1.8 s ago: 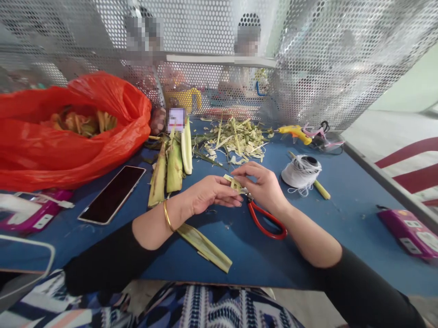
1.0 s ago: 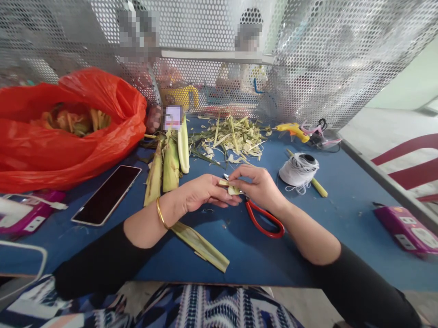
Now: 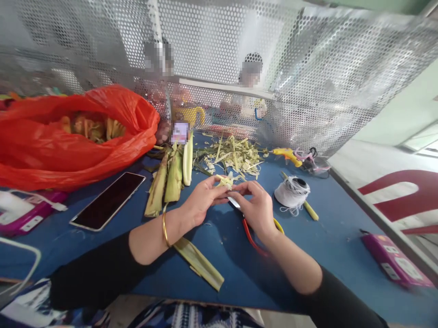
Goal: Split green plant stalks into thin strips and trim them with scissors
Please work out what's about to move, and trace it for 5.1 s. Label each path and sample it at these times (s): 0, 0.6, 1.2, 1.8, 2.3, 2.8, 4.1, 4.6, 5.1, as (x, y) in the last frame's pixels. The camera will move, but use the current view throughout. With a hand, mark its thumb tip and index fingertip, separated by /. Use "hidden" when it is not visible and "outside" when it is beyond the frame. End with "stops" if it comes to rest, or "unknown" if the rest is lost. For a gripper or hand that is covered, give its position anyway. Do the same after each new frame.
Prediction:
small cross of woven green strips: (227, 181) (223, 186) (224, 187) (224, 185) (229, 192) (227, 202) (226, 202) (231, 210) (232, 217)
left hand: (234, 187)/(228, 183) (234, 192)/(223, 186) (236, 193)/(226, 189) (233, 192)/(226, 188) (235, 201)/(233, 193) (241, 196)/(229, 200) (240, 206)/(227, 208) (243, 210)/(236, 216) (245, 215)/(235, 223)
right hand: (231, 192)/(233, 194) (234, 194)/(231, 199) (232, 193)/(230, 200) (229, 198)/(227, 206) (228, 190)/(236, 198) (232, 194)/(238, 200) (235, 194)/(237, 201) (226, 198)/(227, 200) (230, 199)/(233, 203)

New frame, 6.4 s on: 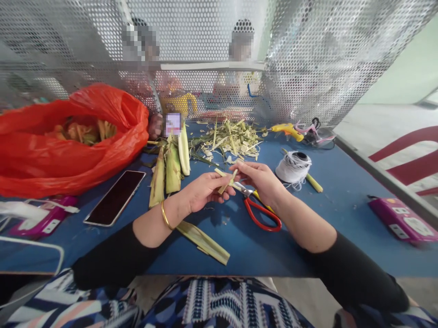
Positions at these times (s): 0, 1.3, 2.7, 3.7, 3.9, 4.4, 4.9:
small cross of woven green strips: (228, 181) (222, 164) (221, 173) (232, 183) stops
left hand: (236, 176)/(236, 184) (230, 169)/(227, 162) (228, 168)/(223, 173) (243, 183)/(234, 188) (242, 183)/(234, 189) (232, 174)/(235, 180) (236, 184)/(233, 185)
right hand: (233, 163)/(232, 169) (221, 177)/(221, 181) (227, 174)/(236, 185) (235, 170)/(240, 177) (235, 170)/(240, 176) (231, 165)/(235, 175) (229, 173)/(227, 175)

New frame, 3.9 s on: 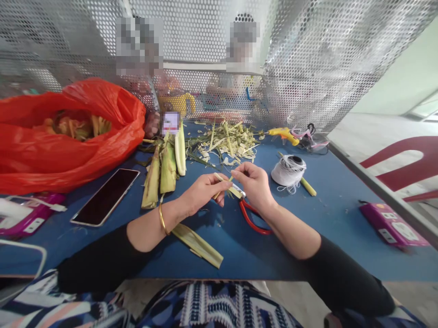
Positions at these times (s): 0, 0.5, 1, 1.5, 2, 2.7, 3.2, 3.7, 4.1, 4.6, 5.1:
small cross of woven green strips: (228, 185) (226, 183) (227, 186) (230, 196) (225, 188) (233, 193) (226, 188) (225, 186) (222, 170) (220, 171) (218, 171)
left hand: (238, 184)/(230, 191) (228, 176)/(231, 181) (232, 186)/(228, 186) (238, 191)/(230, 196) (235, 184)/(231, 187) (239, 185)/(234, 195) (234, 183)/(229, 190) (232, 181)/(226, 189) (227, 171)/(226, 174) (230, 176)/(228, 176) (226, 174)/(224, 172)
right hand: (231, 171)/(236, 178) (227, 166)/(231, 176) (226, 174)/(223, 176) (224, 176)/(227, 182) (221, 177)/(229, 181) (228, 172)/(233, 180) (225, 170)/(226, 176) (223, 173)/(229, 182) (234, 167)/(233, 173) (223, 183)/(222, 189) (220, 182)/(222, 189)

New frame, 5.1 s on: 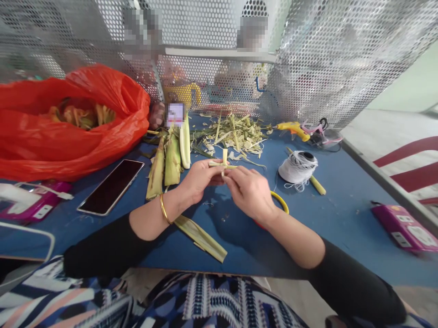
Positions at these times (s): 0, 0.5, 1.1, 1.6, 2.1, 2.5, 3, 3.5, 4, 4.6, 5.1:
small cross of woven green strips: (224, 165) (227, 170) (229, 192) (222, 164) (217, 169) hidden hidden hidden hidden hidden hidden
slim tapered green stalk: (315, 182) (315, 182) (315, 182) (316, 182) (362, 141) (250, 152) (238, 166) (232, 161) (226, 152) (237, 147) (240, 149)
left hand: (233, 169)/(231, 167) (236, 170)/(231, 172) (238, 187)/(230, 197) (223, 162)/(224, 162) (220, 181)/(218, 166) (262, 164)/(248, 163) (239, 160)/(232, 167) (246, 169)/(237, 170) (252, 171)/(241, 170) (248, 172)/(240, 166) (251, 174)/(243, 163)
right hand: (226, 176)/(228, 183) (229, 179)/(232, 190) (230, 173)/(229, 180) (310, 167)/(321, 177) (344, 153)/(344, 160) (249, 174)/(254, 176) (239, 170)/(237, 173) (239, 176)/(240, 178) (244, 175)/(247, 178) (252, 165)/(254, 170) (253, 165)/(253, 168)

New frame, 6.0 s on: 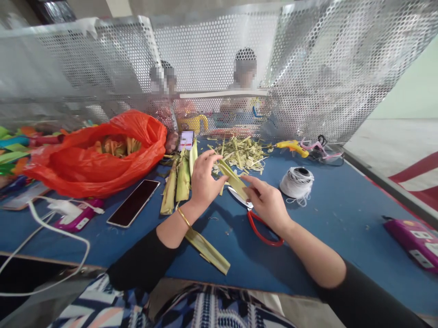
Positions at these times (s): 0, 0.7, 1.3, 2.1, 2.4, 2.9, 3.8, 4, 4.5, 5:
slim tapered green stalk: (231, 178) (235, 183) (250, 194) (299, 194) (316, 194) stops
thin pale green husk leaf: hidden hidden hidden (246, 176) (246, 188) (240, 180) (251, 197) (250, 201) (252, 196) (247, 200)
left hand: (225, 175)/(223, 161) (226, 173)/(227, 176) (236, 183)/(240, 186) (229, 177)/(230, 179) (237, 184)/(235, 186) (216, 163)/(214, 162) (258, 204)/(250, 204) (262, 208)/(248, 201) (253, 203)/(250, 199) (254, 198)/(250, 202)
right hand: (246, 189)/(239, 180) (245, 187)/(240, 186) (242, 182)/(239, 189) unknown

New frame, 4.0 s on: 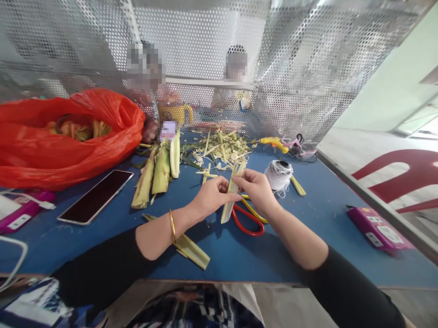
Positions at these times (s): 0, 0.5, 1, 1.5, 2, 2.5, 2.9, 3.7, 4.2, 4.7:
thin pale green husk leaf: (233, 191) (235, 186) (231, 190) (238, 184) (224, 167) (227, 168) (228, 165) (223, 166) (217, 166) (216, 168)
left hand: (245, 198)/(231, 191) (236, 193)/(234, 190) (238, 188)/(233, 193) (236, 203)/(235, 201) (227, 182)/(223, 183) (225, 181)/(223, 187) (224, 180)/(222, 187) (227, 175)/(222, 186) (231, 180)/(226, 185) (233, 181)/(228, 187)
right hand: (231, 177)/(236, 182) (235, 174)/(238, 178) (229, 177)/(236, 181) (243, 166)/(247, 170) (221, 188)/(230, 191) (215, 190)/(226, 195) (215, 190)/(224, 196) (219, 188)/(226, 195) (223, 182)/(230, 188) (219, 183)/(225, 191)

